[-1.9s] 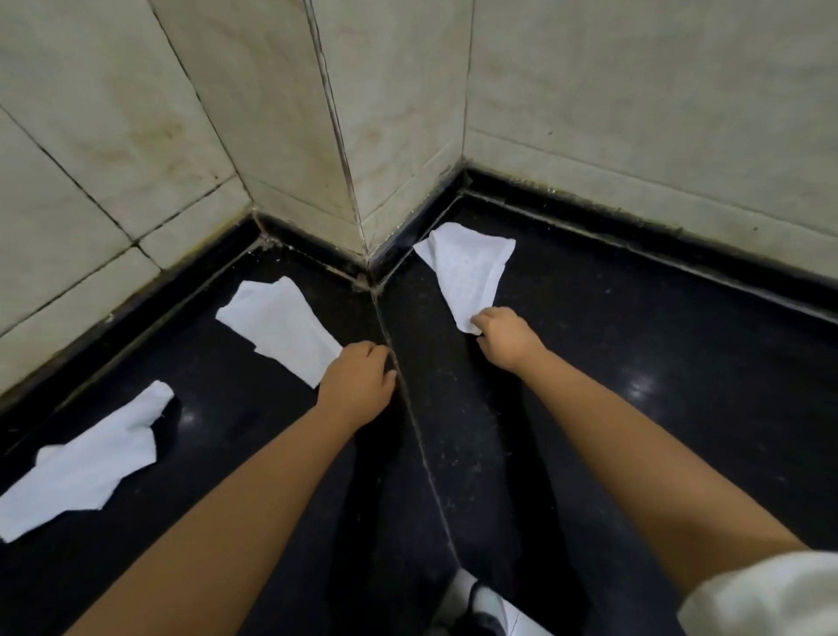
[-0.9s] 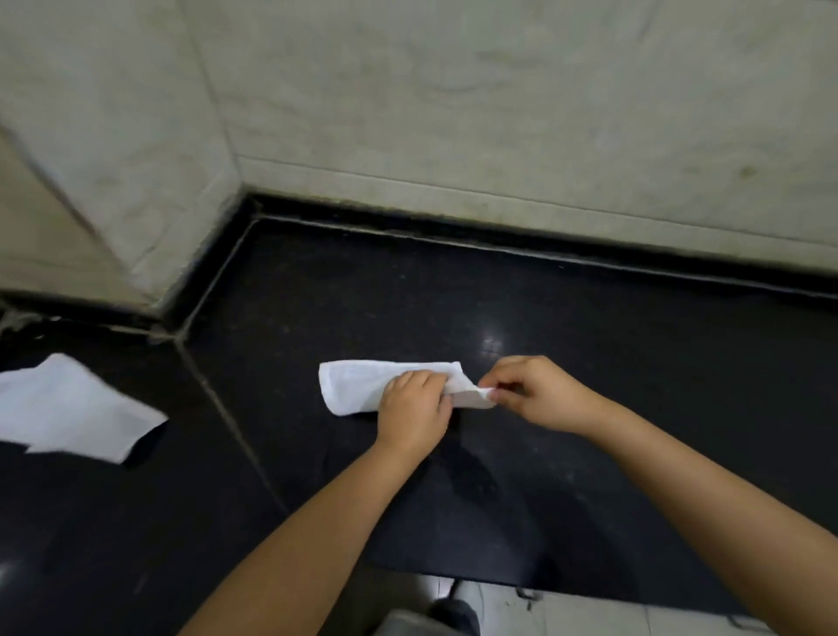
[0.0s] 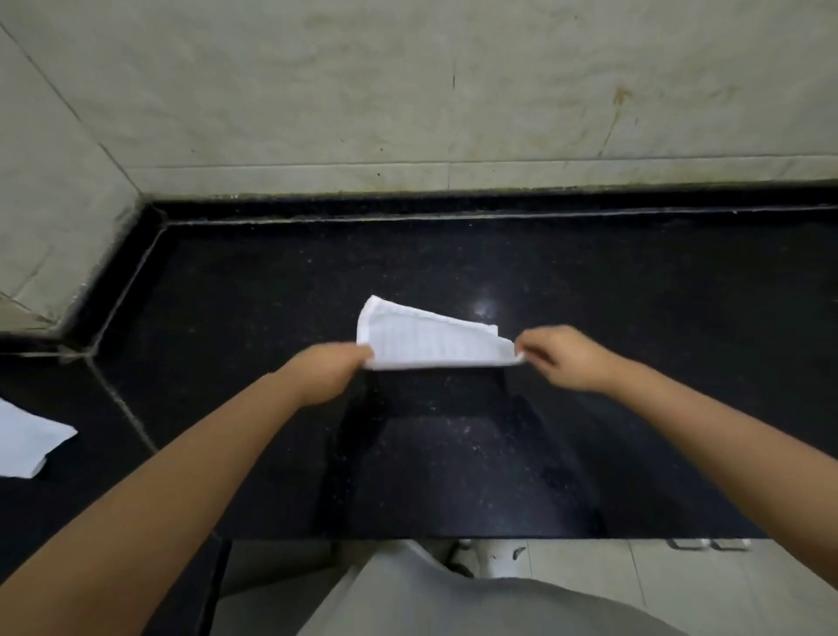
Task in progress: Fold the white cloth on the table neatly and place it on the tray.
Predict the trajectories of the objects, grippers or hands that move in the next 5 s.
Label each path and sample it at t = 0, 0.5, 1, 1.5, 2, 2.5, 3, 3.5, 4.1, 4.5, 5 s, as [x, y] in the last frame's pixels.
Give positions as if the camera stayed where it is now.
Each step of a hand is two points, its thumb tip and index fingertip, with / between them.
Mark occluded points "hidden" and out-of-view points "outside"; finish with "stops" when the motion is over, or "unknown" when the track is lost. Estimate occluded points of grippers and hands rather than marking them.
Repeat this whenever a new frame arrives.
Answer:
white square cloth: [432, 340] [435, 405] [438, 398] [438, 399] [421, 315] [420, 375] [426, 375] [374, 367] [377, 365] [376, 373] [384, 374]
left hand: [351, 362]/[366, 360] [358, 401]/[365, 413] [367, 354]/[372, 360] [374, 355]/[373, 355] [347, 301]/[354, 299] [347, 427]/[343, 410] [380, 382]/[363, 345] [287, 403]/[267, 380] [297, 409]/[291, 387] [299, 422]/[299, 408] [371, 442]/[366, 418]
right hand: [528, 355]/[522, 357] [521, 396]/[510, 405] [517, 361]/[507, 363] [513, 363]/[506, 352] [517, 311]/[504, 302] [501, 391]/[510, 386] [486, 398]/[495, 401] [346, 395]/[347, 397] [369, 393]/[367, 393] [364, 415]/[356, 401] [434, 428]/[412, 415]

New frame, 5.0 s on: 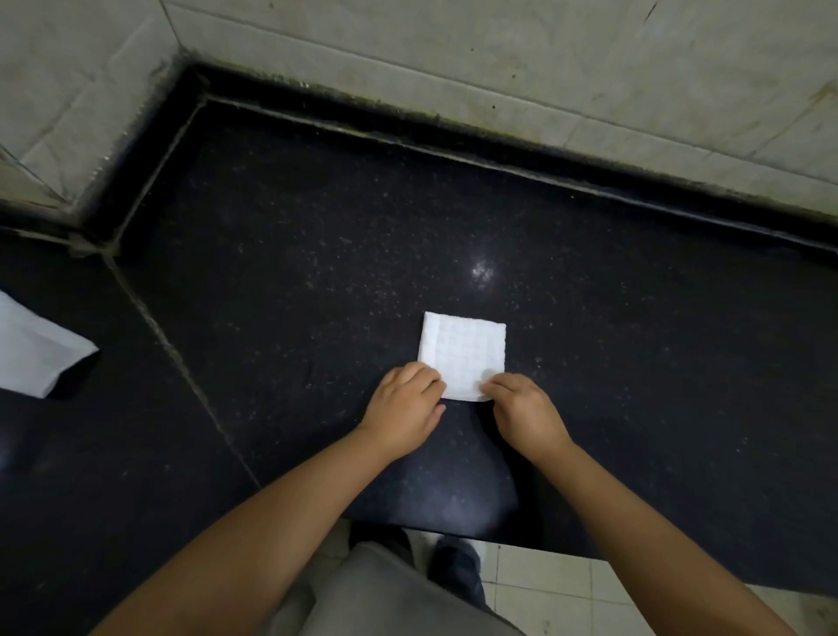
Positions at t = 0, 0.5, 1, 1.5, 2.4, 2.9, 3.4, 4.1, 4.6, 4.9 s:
white square cloth: [463, 354] [611, 446] outside outside outside outside outside hidden hidden hidden
left hand: [439, 425]/[438, 400] [562, 425]/[577, 417] outside outside outside outside outside unknown
right hand: [509, 425]/[488, 405] [663, 455]/[637, 436] outside outside outside outside outside unknown

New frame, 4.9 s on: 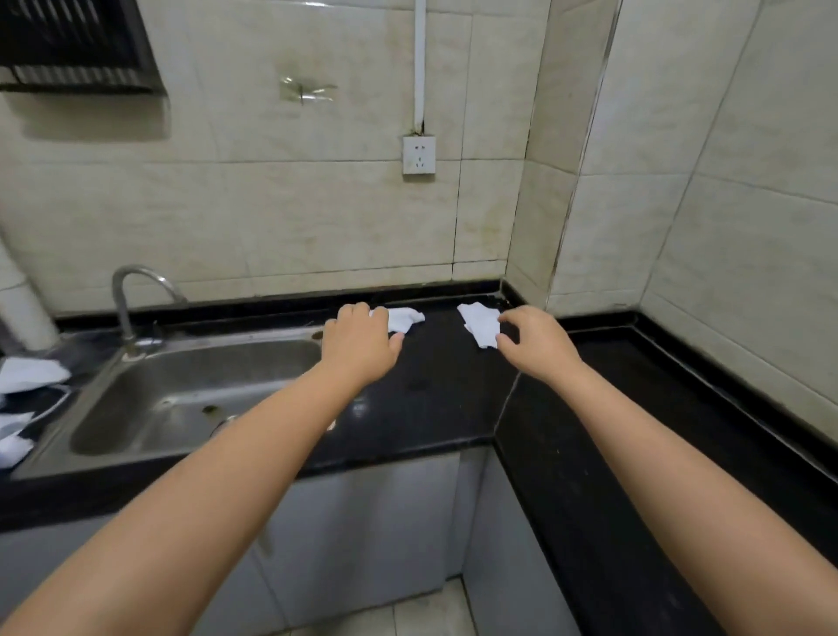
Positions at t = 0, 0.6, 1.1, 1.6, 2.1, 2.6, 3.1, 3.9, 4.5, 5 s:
white square cloth: [481, 323] [481, 323] [481, 320] [510, 335] [633, 405] [671, 477] [645, 540] [648, 547] [705, 492] [666, 529]
left hand: [397, 331]/[377, 317] [452, 328]/[446, 324] [477, 346]/[471, 342] [502, 347]/[493, 353] [594, 350]/[587, 358] [610, 436]/[630, 434] [620, 471]/[607, 478] [636, 479]/[642, 484] [660, 435]/[657, 443] [592, 492]/[586, 496]
right hand: [500, 334]/[500, 320] [500, 342]/[503, 340] [498, 348]/[495, 350] [544, 347]/[540, 351] [762, 413]/[764, 417] [741, 589]/[734, 584] [747, 616]/[735, 615] [765, 632]/[749, 628] [812, 587]/[811, 590] outside

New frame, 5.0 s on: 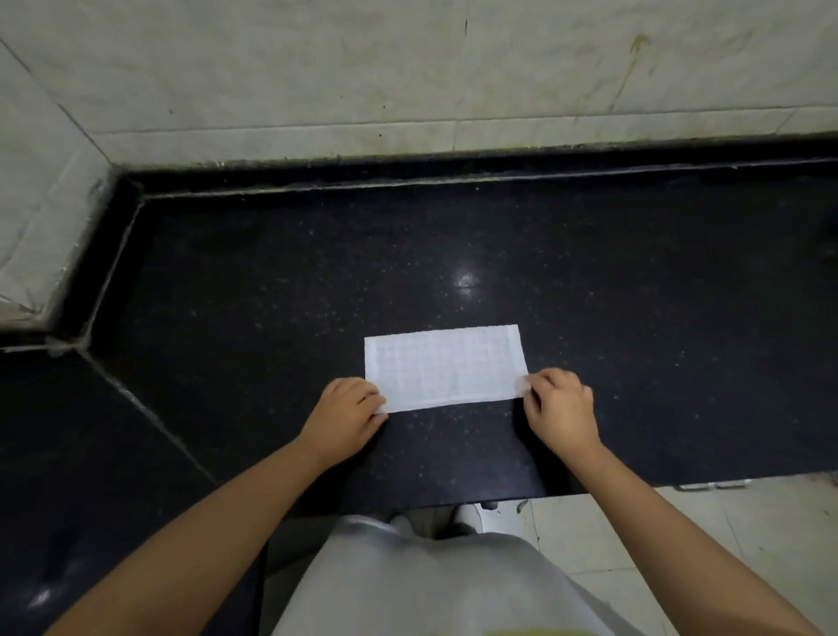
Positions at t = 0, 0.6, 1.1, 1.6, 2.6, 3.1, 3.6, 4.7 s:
white square cloth: [445, 368] [446, 369] [406, 364] [402, 368] [507, 362] outside outside outside
left hand: [382, 416]/[375, 417] [392, 379]/[373, 343] [304, 408]/[289, 374] [319, 408]/[307, 372] [466, 369]/[475, 363] outside outside outside
right hand: [533, 395]/[530, 385] [524, 380]/[526, 379] [390, 410]/[380, 401] [384, 417]/[372, 407] [540, 383]/[526, 365] outside outside outside

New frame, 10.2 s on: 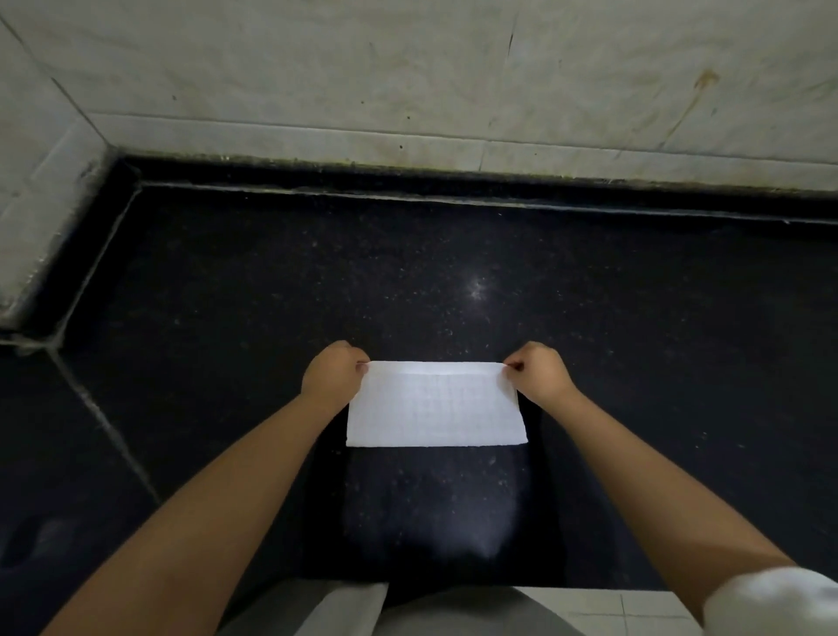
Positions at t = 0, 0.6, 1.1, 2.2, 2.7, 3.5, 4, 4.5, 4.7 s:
white square cloth: [436, 404] [441, 375] [430, 401] [433, 401] [389, 401] [384, 399] [419, 424] outside outside
left hand: [359, 358]/[364, 359] [366, 348]/[362, 348] [359, 465]/[347, 451] [379, 402]/[359, 361] [272, 440]/[259, 409] [322, 465]/[324, 438] [380, 467]/[378, 471] outside outside
right hand: [515, 366]/[509, 373] [532, 344]/[519, 339] [522, 451]/[508, 449] [505, 416]/[506, 430] [371, 432]/[368, 447] [435, 478]/[415, 448] [439, 460]/[424, 450] outside outside

